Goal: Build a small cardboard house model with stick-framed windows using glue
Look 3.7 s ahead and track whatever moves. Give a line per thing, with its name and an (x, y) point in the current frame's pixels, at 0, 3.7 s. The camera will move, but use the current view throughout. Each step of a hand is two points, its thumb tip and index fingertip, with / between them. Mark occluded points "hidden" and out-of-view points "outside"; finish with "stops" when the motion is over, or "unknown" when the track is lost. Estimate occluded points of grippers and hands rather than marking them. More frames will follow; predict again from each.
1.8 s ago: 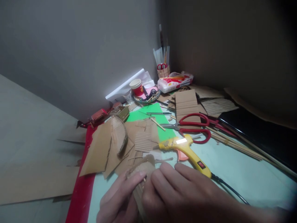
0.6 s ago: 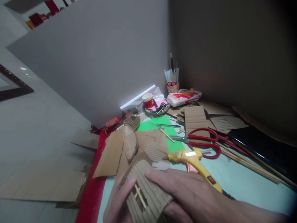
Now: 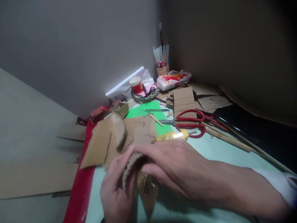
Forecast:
corrugated cardboard house model: (141, 178) (133, 189)
left hand: (137, 161)/(133, 149) (121, 185)/(115, 171)
right hand: (138, 166)/(131, 159) (183, 147)/(177, 135)

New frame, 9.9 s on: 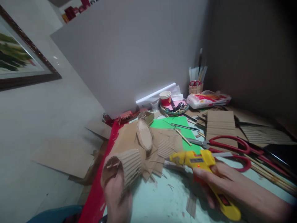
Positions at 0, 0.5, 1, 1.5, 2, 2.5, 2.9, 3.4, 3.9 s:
corrugated cardboard house model: hidden (146, 190) (148, 196) (166, 179) (165, 172) (166, 170) (159, 168) (160, 177) (162, 173)
yellow hot glue gun: (203, 165) (196, 166) (196, 160) stops
right hand: (190, 166)/(210, 203) (193, 174)/(208, 185) (169, 201)/(149, 181) (187, 179)/(166, 165) (180, 185)/(165, 177) (174, 185)/(159, 170) (178, 184)/(172, 176) (178, 195)/(183, 198) (174, 177)/(189, 188)

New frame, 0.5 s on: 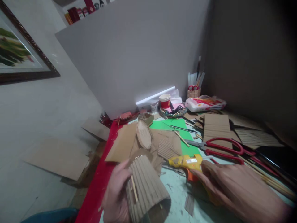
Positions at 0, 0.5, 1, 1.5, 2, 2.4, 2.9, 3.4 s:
corrugated cardboard house model: (146, 189) (151, 191) (168, 176) (166, 170) (168, 168) (162, 166) (162, 175) (163, 171)
left hand: (131, 185)/(128, 171) (145, 185)/(144, 176) (164, 184)/(151, 155) (151, 168)/(146, 153) (178, 199)/(151, 152) (167, 185)/(144, 150) (147, 176)/(136, 157) (158, 165)/(153, 156)
right hand: (192, 173)/(205, 184) (172, 196)/(152, 177) (188, 175)/(168, 163) (181, 182)/(166, 174) (176, 182)/(161, 168) (180, 180)/(174, 173) (181, 190)/(185, 194) (176, 174)/(190, 184)

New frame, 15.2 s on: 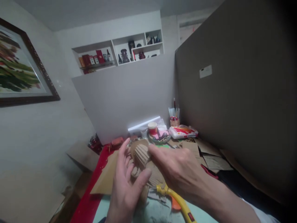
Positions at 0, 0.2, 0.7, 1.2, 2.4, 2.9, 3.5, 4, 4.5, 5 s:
corrugated cardboard house model: (142, 155) (148, 150) (153, 149) (164, 140) (187, 120) (193, 117) (167, 137) (157, 137) (149, 152) (144, 156)
left hand: (149, 161)/(128, 140) (157, 156)/(135, 135) (156, 151)/(139, 134) (125, 140)/(130, 136) (113, 138)/(113, 142) unknown
right hand: (162, 157)/(152, 163) (169, 152)/(157, 155) (166, 147)/(157, 146) (173, 132)/(166, 135) (187, 118)/(181, 119) (190, 119)/(184, 118) (167, 129)/(164, 133) (164, 141)/(160, 133) (165, 150)/(154, 140) (161, 148)/(157, 136)

